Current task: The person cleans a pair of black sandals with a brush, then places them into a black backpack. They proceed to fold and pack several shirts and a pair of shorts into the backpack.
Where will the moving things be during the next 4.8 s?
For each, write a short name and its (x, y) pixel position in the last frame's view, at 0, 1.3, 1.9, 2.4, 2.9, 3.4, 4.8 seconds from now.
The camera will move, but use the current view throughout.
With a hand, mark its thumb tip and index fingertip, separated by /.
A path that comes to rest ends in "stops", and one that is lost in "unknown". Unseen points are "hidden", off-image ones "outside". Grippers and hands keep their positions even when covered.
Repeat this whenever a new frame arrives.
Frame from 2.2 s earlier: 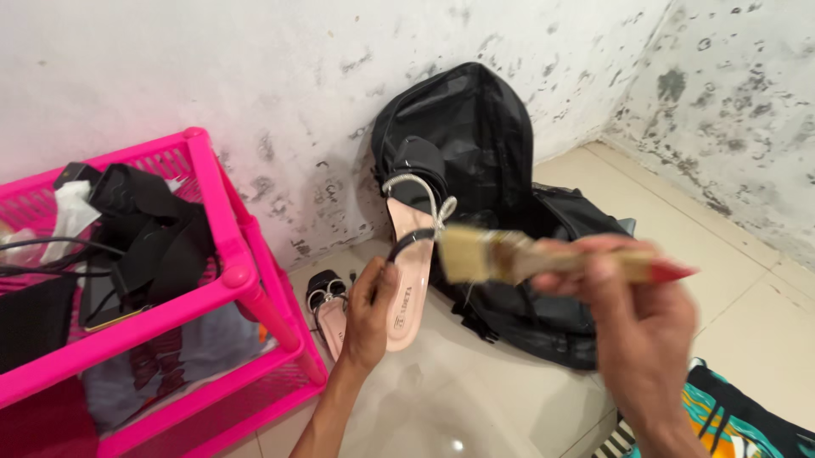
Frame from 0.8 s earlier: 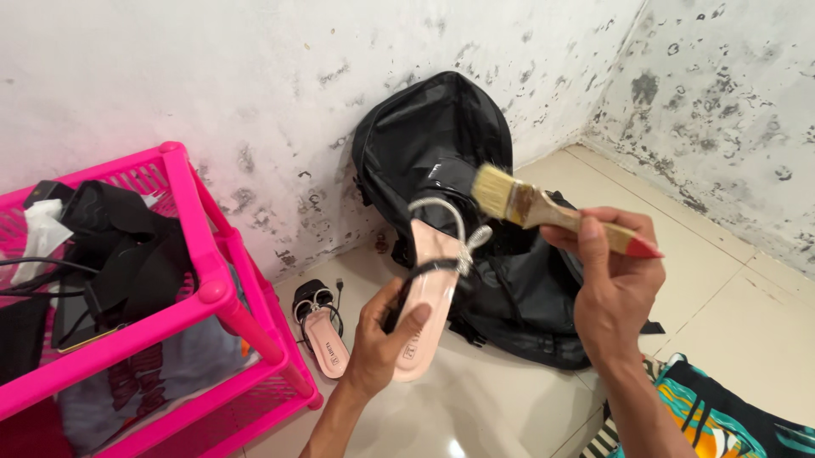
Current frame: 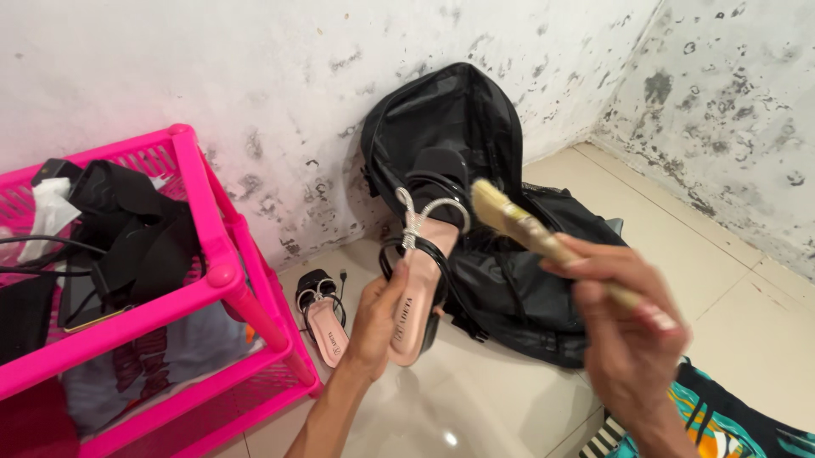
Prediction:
black sandal with pink insole: (424, 254) (410, 256) (420, 277) (423, 276) (396, 264) (378, 251) (385, 238)
wooden paintbrush with red tip: (560, 252) (505, 316) (500, 304) (447, 284) (485, 280) (495, 322) (508, 302)
left hand: (400, 262)/(430, 293) (386, 265)/(413, 286) (423, 296)/(440, 272) (391, 276)/(440, 277) (372, 265)/(410, 265) (365, 252)/(393, 247) (411, 252)/(396, 226)
right hand: (575, 282)/(568, 267) (539, 307)/(528, 299) (514, 321)/(506, 306) (456, 327)/(443, 302) (511, 312)/(499, 301) (520, 339)/(499, 335) (540, 283)/(530, 286)

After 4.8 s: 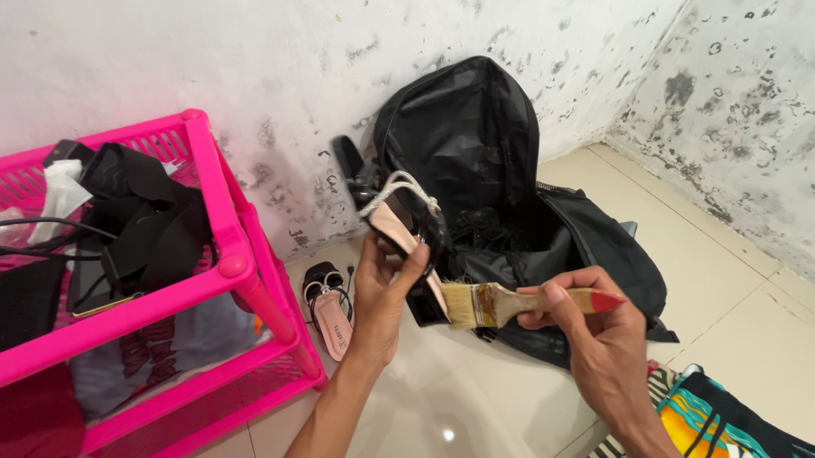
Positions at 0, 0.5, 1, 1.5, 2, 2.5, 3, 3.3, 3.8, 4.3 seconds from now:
black sandal with pink insole: (397, 232) (360, 237) (350, 249) (396, 254) (442, 273) (440, 278) (437, 274) (441, 276) (429, 278) (429, 302)
wooden paintbrush with red tip: (522, 303) (513, 303) (521, 297) (564, 272) (562, 257) (541, 261) (590, 244) (586, 252) (618, 226) (558, 264)
left hand: (424, 247)/(409, 220) (409, 243)/(381, 234) (396, 241)/(360, 232) (436, 258)/(407, 250) (468, 304)/(434, 276) (434, 307)/(427, 282) (413, 302)/(425, 286) (416, 299)/(428, 292) (456, 297)/(428, 245) (421, 268)/(472, 285)
right hand: (556, 284)/(545, 288) (553, 294)/(541, 294) (560, 285)/(551, 286) (612, 271)/(600, 265) (593, 272)/(584, 259) (573, 271)/(564, 262) (620, 247)/(613, 241) (645, 237)/(631, 237) (674, 242)/(662, 229) (616, 273)/(597, 262)

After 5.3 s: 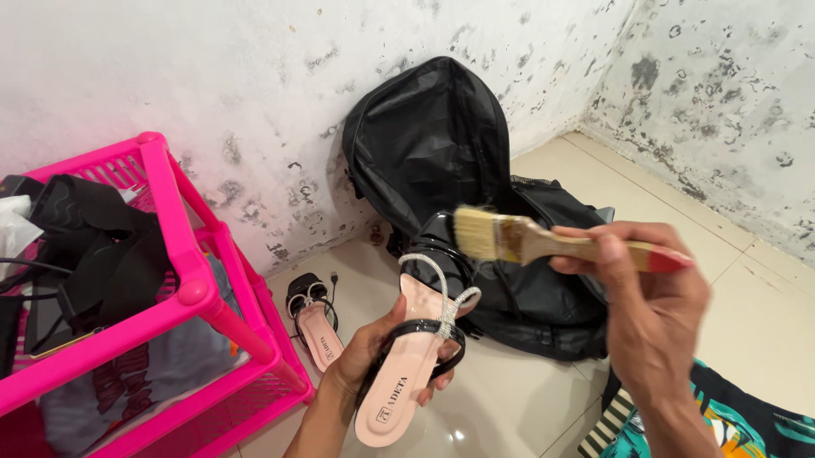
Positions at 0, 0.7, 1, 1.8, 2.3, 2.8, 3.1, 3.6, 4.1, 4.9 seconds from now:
black sandal with pink insole: (418, 324) (404, 301) (405, 295) (367, 285) (374, 284) (385, 287) (389, 295) (405, 323) (428, 318) (439, 306)
wooden paintbrush with red tip: (558, 244) (484, 325) (455, 320) (462, 338) (443, 365) (433, 378) (455, 364) (548, 264) (574, 316) (596, 278)
left hand: (397, 291)/(471, 306) (364, 273)/(430, 283) (367, 272)/(436, 291) (321, 266)/(393, 281) (331, 263)/(390, 263) (348, 264)/(402, 266) (377, 289)/(397, 280) (399, 304)/(403, 285) (411, 304)/(406, 284) (426, 297)/(418, 282)
right hand: (610, 240)/(599, 232) (516, 317)/(504, 311) (476, 346)/(469, 338) (490, 358)/(482, 358) (447, 387)/(448, 382) (435, 418)/(422, 409) (458, 362)/(456, 354) (601, 266)/(581, 263) (610, 306)/(584, 305) (655, 281)/(620, 278)

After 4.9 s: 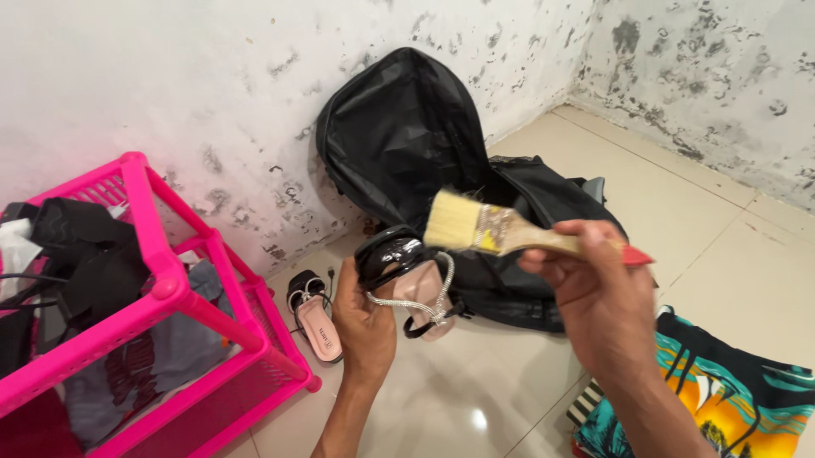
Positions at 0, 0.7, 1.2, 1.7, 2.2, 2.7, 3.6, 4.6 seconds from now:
black sandal with pink insole: (407, 280) (363, 285) (346, 274) (325, 257) (363, 248) (450, 215) (484, 202) (475, 217)
wooden paintbrush with red tip: (525, 235) (491, 274) (496, 271) (488, 308) (462, 374) stops
left hand: (395, 273)/(387, 260) (340, 265)/(333, 240) (318, 259)/(310, 238) (284, 259)/(268, 247) (333, 234)/(328, 222) (434, 212)/(434, 208) (473, 282)/(482, 261) (468, 284)/(470, 252)
right hand: (591, 235)/(563, 237) (535, 247)/(520, 255) (533, 247)/(520, 257) (513, 287)/(501, 299) (473, 347)/(486, 333) (463, 278)/(492, 240) (481, 199)/(487, 210) (475, 230)/(498, 217)

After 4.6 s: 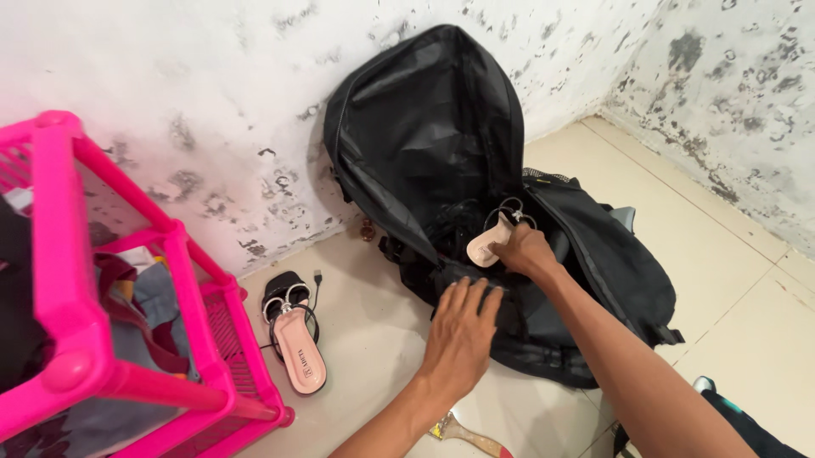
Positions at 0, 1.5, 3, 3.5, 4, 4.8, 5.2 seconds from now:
black sandal with pink insole: (497, 234) (530, 296) stops
black sandal with pink insole: (294, 333) (295, 327) (321, 284) (297, 409) outside outside outside
wooden paintbrush with red tip: (465, 435) (456, 416) hidden hidden hidden outside outside
left hand: (487, 326)/(495, 288) (342, 355)/(281, 358) (149, 365)/(333, 274) (181, 452)/(326, 390) outside/(310, 444) outside/(193, 447) outside/(296, 428)
right hand: (490, 245)/(516, 232) (477, 436)/(485, 418) unknown

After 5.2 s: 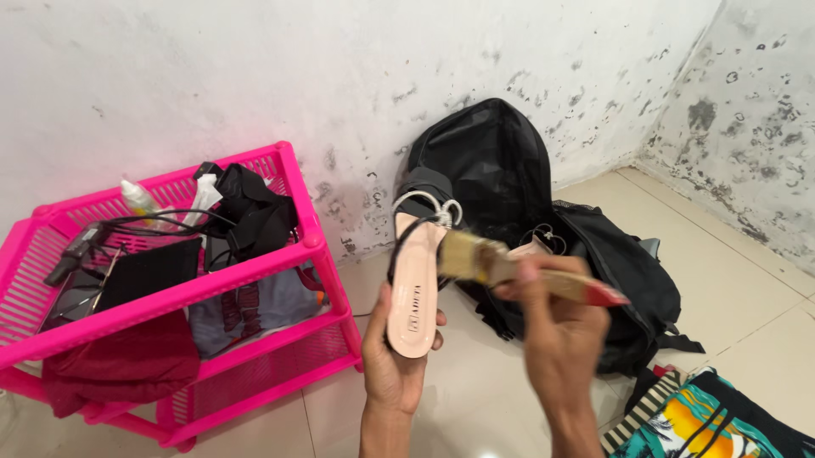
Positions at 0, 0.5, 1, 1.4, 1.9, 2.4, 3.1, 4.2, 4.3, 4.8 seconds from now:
black sandal with pink insole: (419, 261) (415, 259) (434, 276) (480, 304) (465, 311) (462, 317) (456, 308) (452, 302) (450, 306) (448, 321)
wooden paintbrush with red tip: (520, 268) (570, 271) (564, 301) (585, 275) (557, 271) (562, 273) (623, 280) (622, 277) (580, 281) (551, 290)
left hand: (379, 290)/(418, 275) (426, 305)/(411, 259) (445, 335)/(430, 274) (474, 367)/(468, 300) (436, 321)/(461, 298) (452, 328)/(468, 307) (474, 337)/(456, 307) (469, 336)/(441, 299) (470, 333)/(445, 294) (453, 331)/(454, 305)
right hand: (527, 269)/(519, 265) (584, 274)/(578, 265) (574, 311)/(554, 297) (585, 294)/(573, 277) (557, 284)/(544, 272) (566, 291)/(555, 274) (649, 284)/(631, 274) (649, 289)/(632, 274) (623, 289)/(598, 279) (593, 290)/(572, 283)

